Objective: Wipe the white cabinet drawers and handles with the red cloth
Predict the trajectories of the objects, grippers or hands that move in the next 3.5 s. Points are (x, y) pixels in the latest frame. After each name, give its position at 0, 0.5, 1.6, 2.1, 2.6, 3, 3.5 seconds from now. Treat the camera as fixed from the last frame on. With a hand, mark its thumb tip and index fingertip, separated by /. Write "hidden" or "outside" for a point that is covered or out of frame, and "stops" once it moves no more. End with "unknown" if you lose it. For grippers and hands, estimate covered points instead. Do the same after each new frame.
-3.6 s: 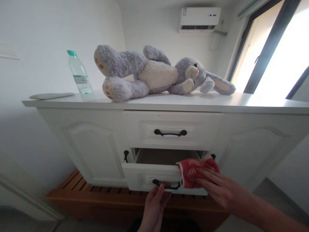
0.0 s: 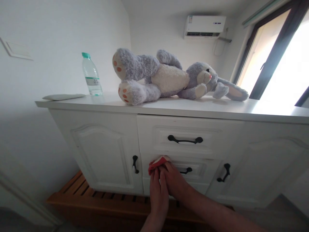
red cloth: (158, 164) (189, 164) (176, 176) (158, 174) (168, 166) (180, 169) (181, 169)
left hand: (161, 172)/(158, 167) (196, 172)/(192, 166) (179, 189)/(175, 179) (162, 183)/(161, 174) (170, 177)/(170, 167) (189, 174)/(187, 166) (188, 176)/(185, 167)
right hand: (156, 177)/(151, 169) (188, 176)/(180, 168) (177, 186)/(169, 177) (160, 185)/(152, 174) (168, 179)/(163, 169) (186, 175)/(180, 165) (184, 176)/(179, 166)

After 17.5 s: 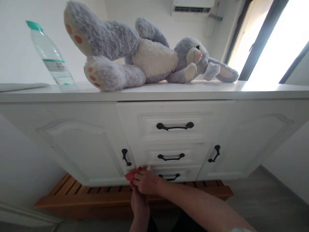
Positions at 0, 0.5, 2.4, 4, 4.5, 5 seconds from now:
red cloth: (135, 175) (167, 170) (151, 183) (182, 180) (159, 184) (158, 175)
right hand: (137, 189)/(140, 187) (173, 182)/(170, 179) (154, 194)/(151, 189) (184, 188)/(178, 182) (162, 193)/(157, 186) (158, 189)/(153, 182)

